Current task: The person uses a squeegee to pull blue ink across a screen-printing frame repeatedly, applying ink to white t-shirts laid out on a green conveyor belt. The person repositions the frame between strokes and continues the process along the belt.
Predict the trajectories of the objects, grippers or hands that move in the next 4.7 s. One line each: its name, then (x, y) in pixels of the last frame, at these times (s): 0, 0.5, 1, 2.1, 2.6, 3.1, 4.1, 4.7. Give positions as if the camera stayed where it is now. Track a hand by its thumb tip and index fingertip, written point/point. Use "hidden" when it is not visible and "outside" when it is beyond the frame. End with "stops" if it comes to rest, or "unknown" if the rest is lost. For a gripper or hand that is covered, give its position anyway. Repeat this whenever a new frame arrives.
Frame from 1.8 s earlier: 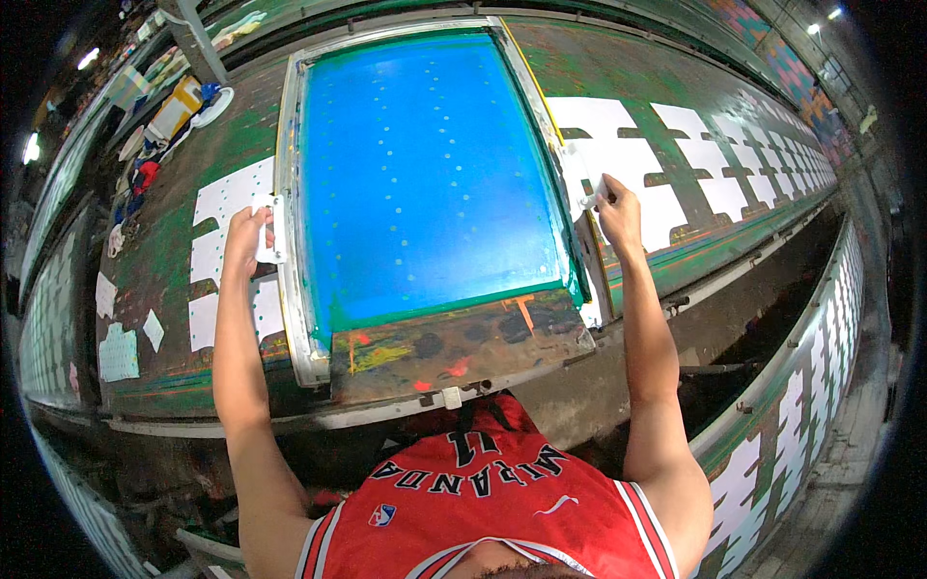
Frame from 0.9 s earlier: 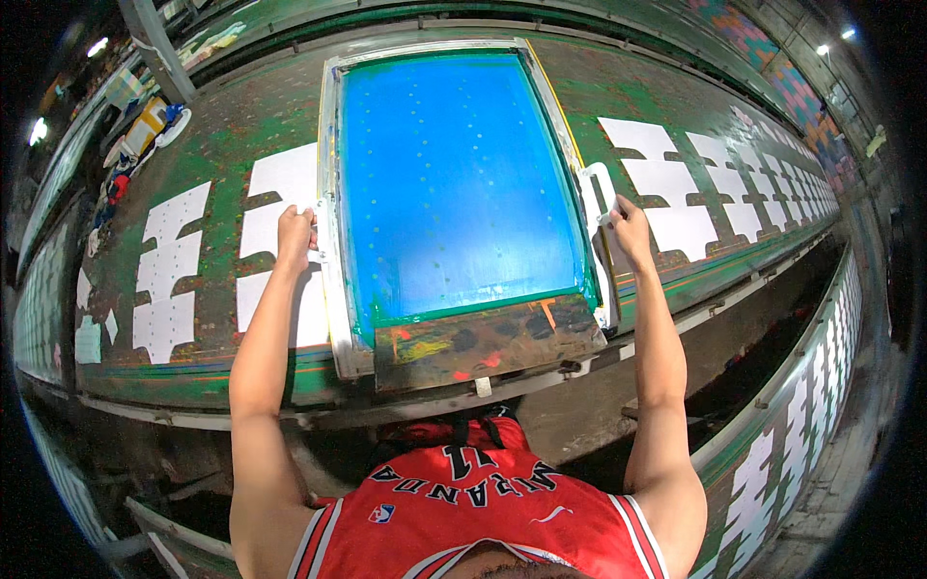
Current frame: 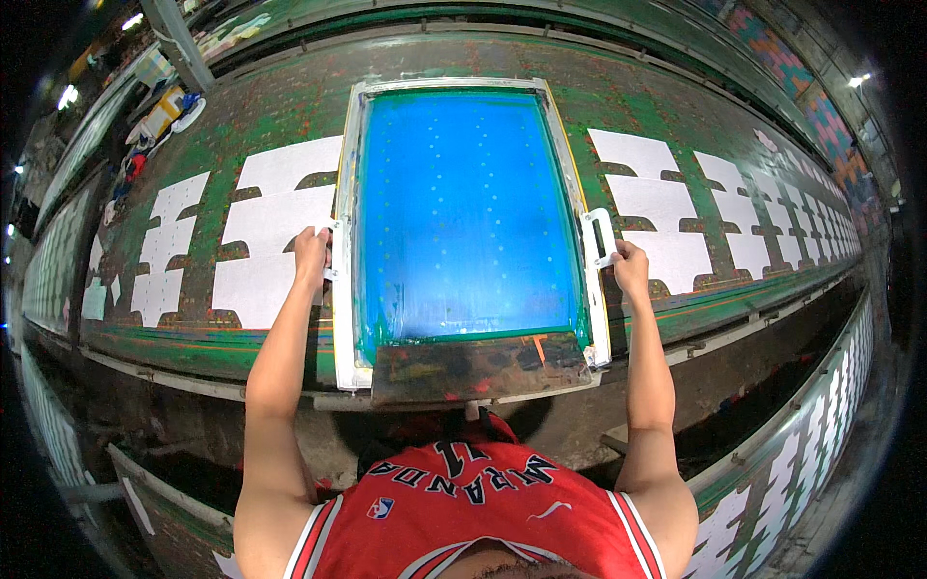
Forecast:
paint-stained wooden squeegee: (481, 368) (485, 367) (483, 366) (500, 356) (498, 317) (477, 180) (468, 117) (491, 239)
left hand: (326, 228)/(328, 237) (331, 229)/(334, 236) (334, 231)/(331, 213) (340, 228)/(341, 213) (341, 232)/(340, 217) (340, 236)/(337, 222) (335, 241)/(332, 227) (337, 233)/(334, 216)
right hand: (613, 253)/(614, 244) (616, 253)/(614, 244) (593, 261)/(604, 251) (504, 371)/(502, 358) (492, 333)/(491, 313) (476, 183)/(477, 176) (470, 113)/(473, 111) (494, 241)/(490, 236)

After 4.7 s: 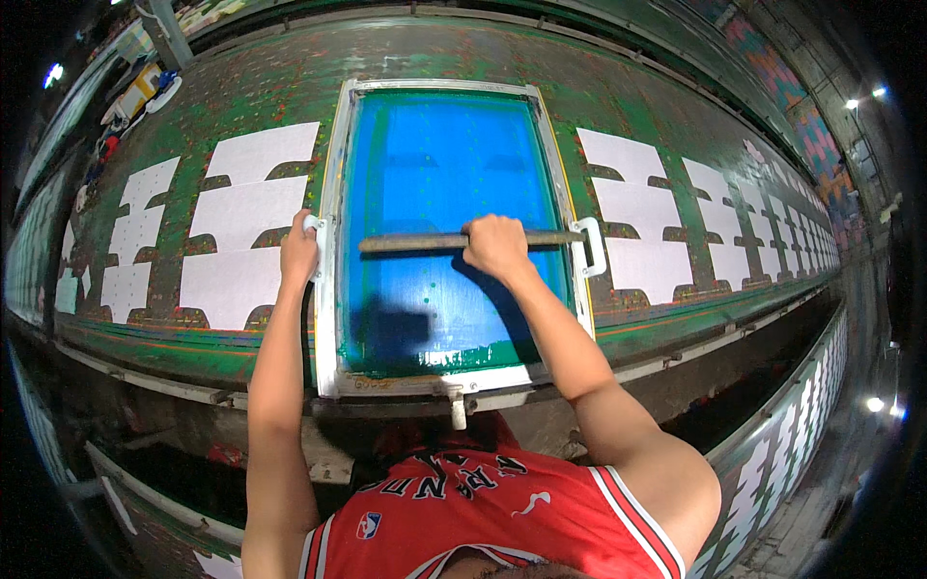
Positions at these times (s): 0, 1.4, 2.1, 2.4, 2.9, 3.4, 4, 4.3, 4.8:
metal screen-printing frame with blue mesh: (446, 217) (468, 208) (586, 215) (609, 223) (624, 225) (615, 216) stops
paint-stained wooden squeegee: (472, 240) (456, 373) (579, 376) (590, 388) (600, 386) (602, 376) stops
left hand: (311, 229)/(308, 209) (284, 209)/(286, 189) (398, 205)/(392, 172) (422, 203)/(414, 176) (438, 193)/(435, 184) (433, 206)/(432, 195) (426, 207)/(424, 195) (429, 202)/(425, 188) (450, 206)/(439, 197)
right hand: (476, 246)/(472, 240) (588, 270)/(598, 254) (685, 278)/(689, 258) (702, 297)/(710, 280) (717, 298)/(727, 281) (717, 287)/(722, 270) (719, 277)/(715, 265) (718, 277)/(713, 265) (722, 270)/(714, 261)

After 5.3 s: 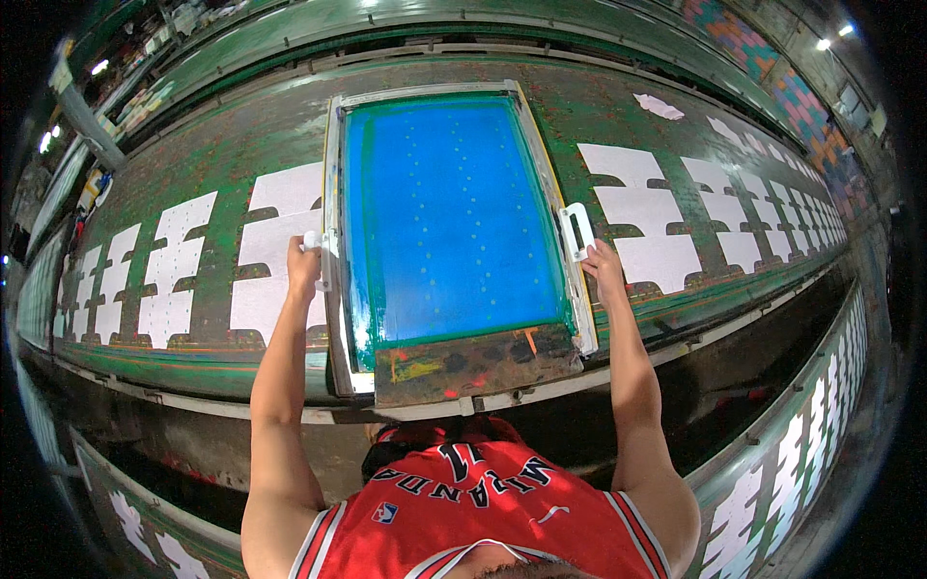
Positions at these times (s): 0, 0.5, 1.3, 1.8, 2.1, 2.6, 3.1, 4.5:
metal screen-printing frame with blue mesh: (448, 219) (449, 221) (459, 233) (460, 230) (461, 232) (464, 233) (463, 239) (455, 224)
paint-stained wooden squeegee: (478, 365) (482, 365) (475, 366) (479, 360) (479, 360) (488, 340) (497, 340) (453, 142)
left hand: (318, 249)/(311, 239) (323, 254)/(317, 246) (330, 259)/(323, 248) (336, 254)/(325, 232) (343, 257)/(334, 234) (347, 258)/(341, 238) (345, 251)/(341, 231) (344, 254)/(334, 237)
right hand: (588, 245)/(589, 239) (589, 248)/(590, 242) (594, 261)/(594, 257) (584, 272)/(597, 257) (516, 374)/(512, 342) (514, 357)/(503, 339) (517, 345)/(508, 334) (463, 144)/(464, 140)

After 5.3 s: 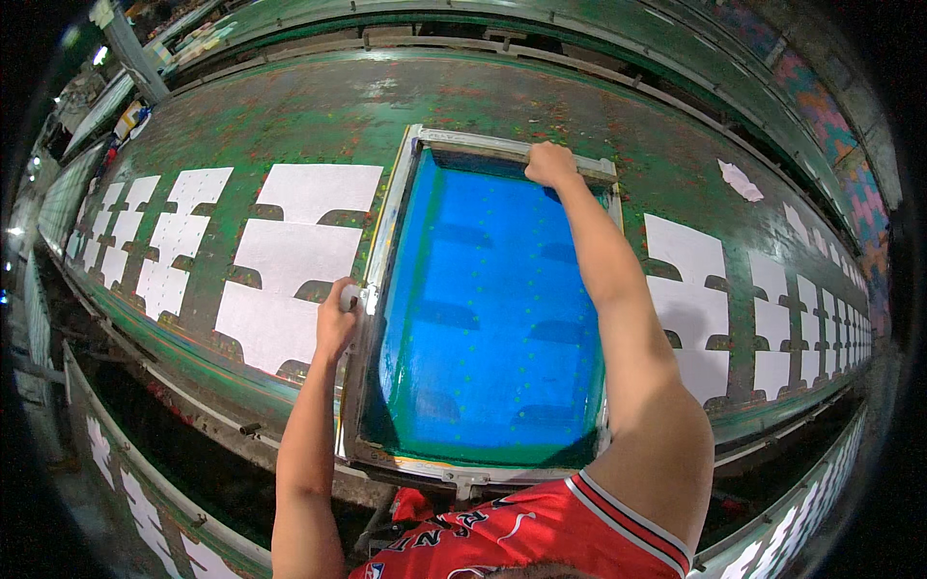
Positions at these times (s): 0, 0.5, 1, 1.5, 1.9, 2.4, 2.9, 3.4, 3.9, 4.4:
paint-stained wooden squeegee: (521, 161) (514, 300) (489, 451) (483, 464) (482, 463) (488, 448) (506, 374) (519, 185) (512, 170) (496, 314)
right hand: (537, 169)/(539, 167) (532, 307)/(529, 300) (498, 465)/(499, 453) (499, 490)/(492, 462) (497, 489)/(491, 467) (492, 460)/(491, 451) (522, 385)/(512, 368) (528, 195)/(517, 177) (512, 179)/(506, 169) (500, 317)/(493, 309)

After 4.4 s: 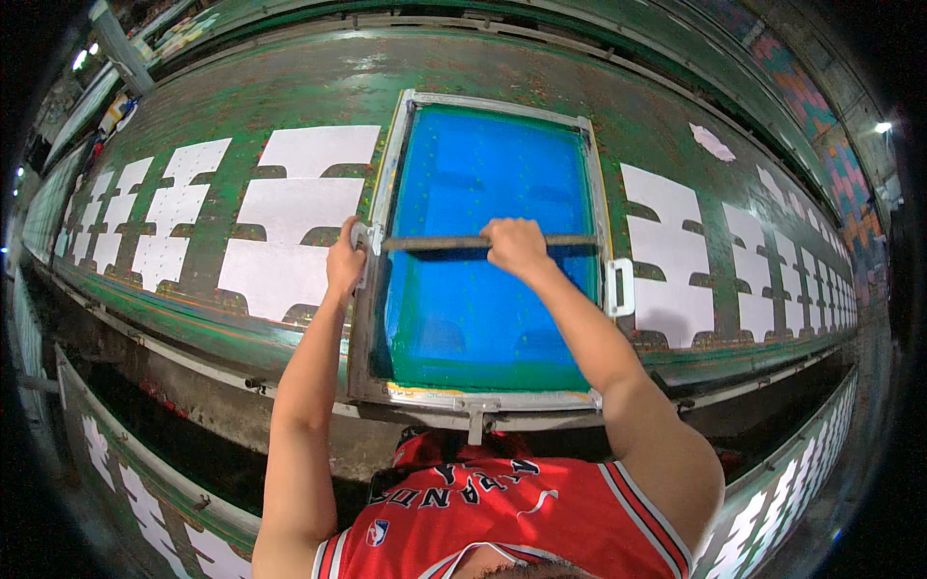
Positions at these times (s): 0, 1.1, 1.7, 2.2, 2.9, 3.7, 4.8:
metal screen-printing frame with blue mesh: (492, 237) (496, 245) (498, 242) (502, 240) (559, 232) (731, 303) (736, 260)
paint-stained wooden squeegee: (492, 242) (485, 405) (483, 394) (483, 395) (530, 394) (692, 424) (729, 368)
left hand: (361, 247)/(355, 217) (357, 242)/(354, 209) (352, 238)/(339, 223) (350, 239)/(338, 228) (376, 201)/(368, 187) (629, 256)/(625, 245) (670, 241)/(662, 231)
right hand: (496, 245)/(489, 239) (522, 412)/(523, 367) (617, 292)/(625, 278) (615, 299)/(621, 279) (670, 298)/(675, 281) (771, 366)/(776, 351) (780, 300)/(779, 285)

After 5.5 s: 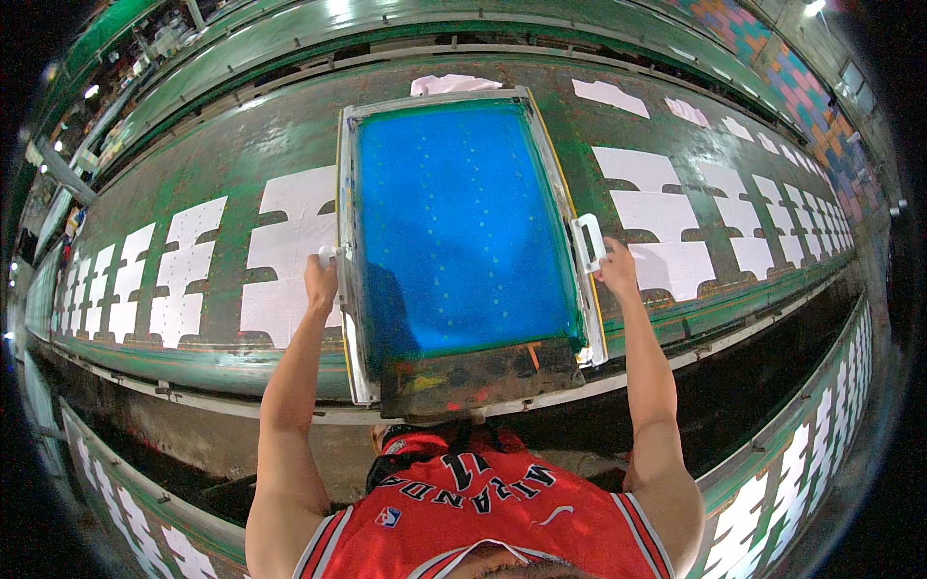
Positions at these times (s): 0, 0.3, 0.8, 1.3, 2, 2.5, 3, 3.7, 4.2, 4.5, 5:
metal screen-printing frame with blue mesh: (456, 230) (469, 231) (483, 234) (495, 237) (496, 240) (497, 244) (495, 245) (497, 240) (490, 234) stops
paint-stained wooden squeegee: (482, 381) (484, 380) (497, 379) (510, 377) (512, 379) (515, 378) (516, 349) (519, 351) (496, 224) (485, 162) (479, 128)
left hand: (332, 261)/(325, 260) (341, 261)/(331, 258) (356, 262)/(347, 259) (368, 261)/(357, 259) (375, 265)/(360, 256) (378, 259)/(370, 240) (387, 262)/(375, 238) (386, 266)/(375, 242) (382, 273)/(371, 248) stops
right hand: (603, 263)/(602, 243) (609, 270)/(608, 252) (621, 272)/(619, 252) (629, 271)/(625, 253) (624, 271)/(625, 257) (551, 403)/(523, 368) (521, 360)/(527, 346) (528, 358)/(523, 342) (506, 226)/(505, 216) (491, 164)/(492, 158) (489, 127)/(491, 122)

